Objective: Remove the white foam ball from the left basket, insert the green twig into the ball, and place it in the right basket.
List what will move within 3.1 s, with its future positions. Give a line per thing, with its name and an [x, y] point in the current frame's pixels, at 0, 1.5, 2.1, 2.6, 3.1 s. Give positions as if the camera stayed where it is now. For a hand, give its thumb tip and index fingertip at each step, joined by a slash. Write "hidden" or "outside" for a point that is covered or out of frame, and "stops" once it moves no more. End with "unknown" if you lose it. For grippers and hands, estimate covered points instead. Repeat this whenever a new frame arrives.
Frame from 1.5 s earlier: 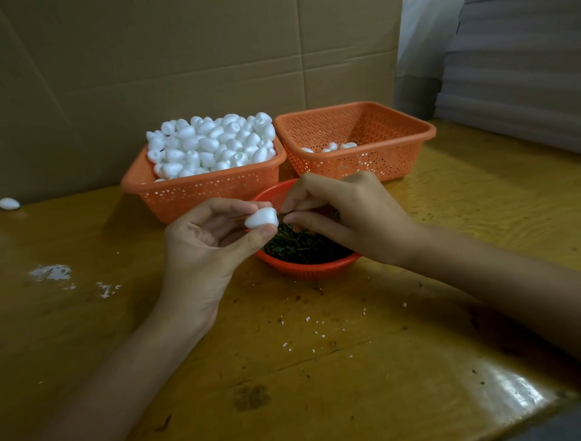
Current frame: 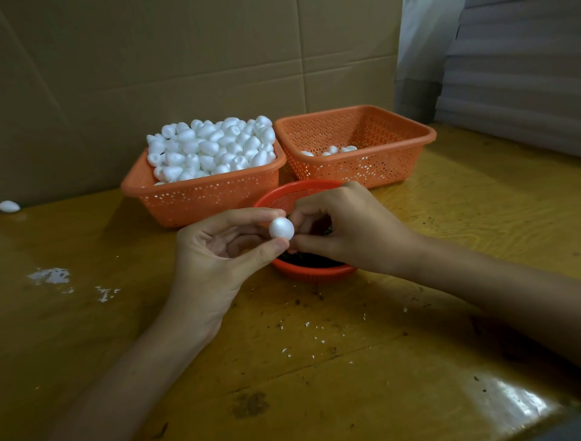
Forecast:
white foam ball: [281, 229] [291, 231] [281, 220] [268, 220] [268, 224]
left hand: [286, 243]/[280, 210] [292, 243]/[283, 215] [274, 224]/[279, 200] [260, 226]/[257, 209] [261, 235]/[256, 215]
right hand: [288, 243]/[293, 242] [286, 250]/[286, 250] [287, 243]/[289, 246] [289, 230]/[289, 231] [289, 229]/[286, 228]

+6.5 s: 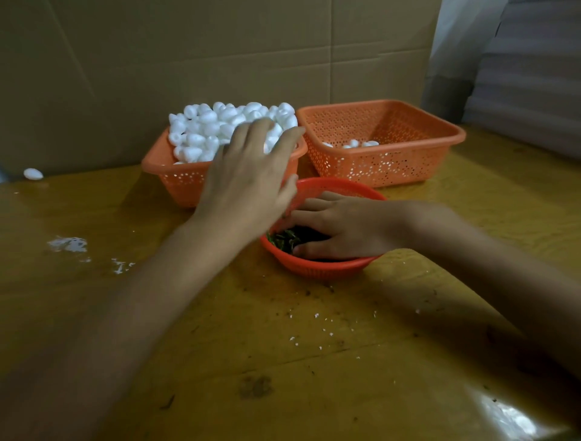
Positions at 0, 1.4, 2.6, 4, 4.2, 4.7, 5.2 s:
white foam ball: hidden [283, 201] [302, 228] [275, 199] [272, 200] stops
left hand: [292, 170]/[294, 127] [293, 211]/[286, 180] [308, 246]/[300, 218] [268, 201]/[277, 175] [265, 203]/[274, 181] [274, 213]/[273, 197] [274, 212]/[272, 192]
right hand: [293, 249]/[274, 223] [297, 249]/[279, 226] [298, 250]/[288, 236] [296, 223]/[302, 211] [295, 225]/[302, 214] [297, 219]/[303, 210] [299, 203]/[303, 196]

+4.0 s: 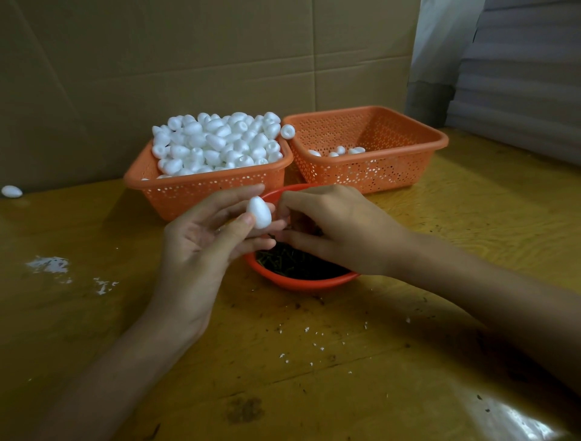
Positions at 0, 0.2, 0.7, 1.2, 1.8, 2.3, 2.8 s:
white foam ball: [260, 213] [256, 214] [255, 219] [255, 219] [251, 211] [259, 218] [244, 207]
green twig: hidden hidden hidden [278, 210] [279, 194] [280, 196] [283, 186]
left hand: [252, 215]/[261, 188] [250, 217]/[258, 195] [258, 228]/[256, 211] [258, 227]/[256, 206] [244, 215]/[239, 193] [256, 216]/[245, 187] [239, 204]/[236, 185]
right hand: [283, 235]/[289, 222] [282, 237]/[289, 225] [283, 231]/[290, 221] [285, 215]/[289, 208] [290, 199]/[290, 190] [289, 200]/[290, 192] [289, 193]/[296, 186]

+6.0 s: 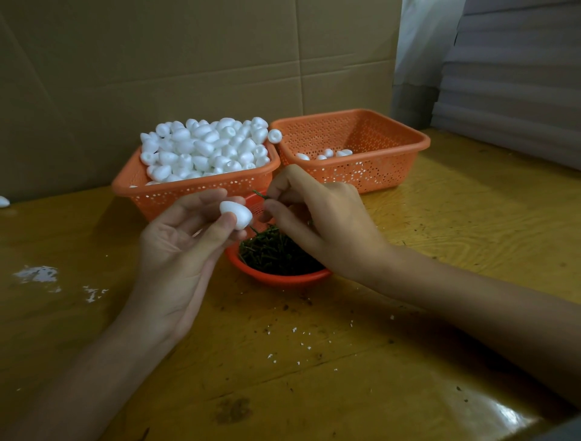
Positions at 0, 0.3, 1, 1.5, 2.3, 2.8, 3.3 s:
green twig: [261, 195] [251, 213] [254, 220] [259, 221] stops
left hand: [231, 214]/[223, 190] [222, 213]/[222, 196] [227, 210]/[223, 198] [234, 222]/[227, 204] [235, 228]/[232, 209] [236, 229]/[233, 209] [241, 228]/[230, 199]
right hand: [273, 200]/[280, 196] [267, 215]/[270, 211] [266, 221]/[269, 216] [264, 222]/[265, 215] stops

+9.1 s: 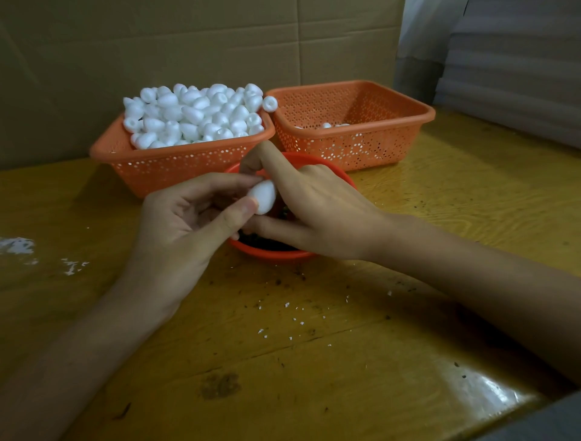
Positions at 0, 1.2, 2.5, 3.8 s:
white foam ball: [261, 196] [230, 177] hidden hidden
left hand: [251, 200]/[262, 177] [217, 175]/[232, 169] [285, 243]/[295, 235] [204, 123]/[198, 126]
right hand: [241, 207]/[252, 170] [255, 188]/[266, 183] [292, 132]/[301, 139] [267, 231]/[250, 216]

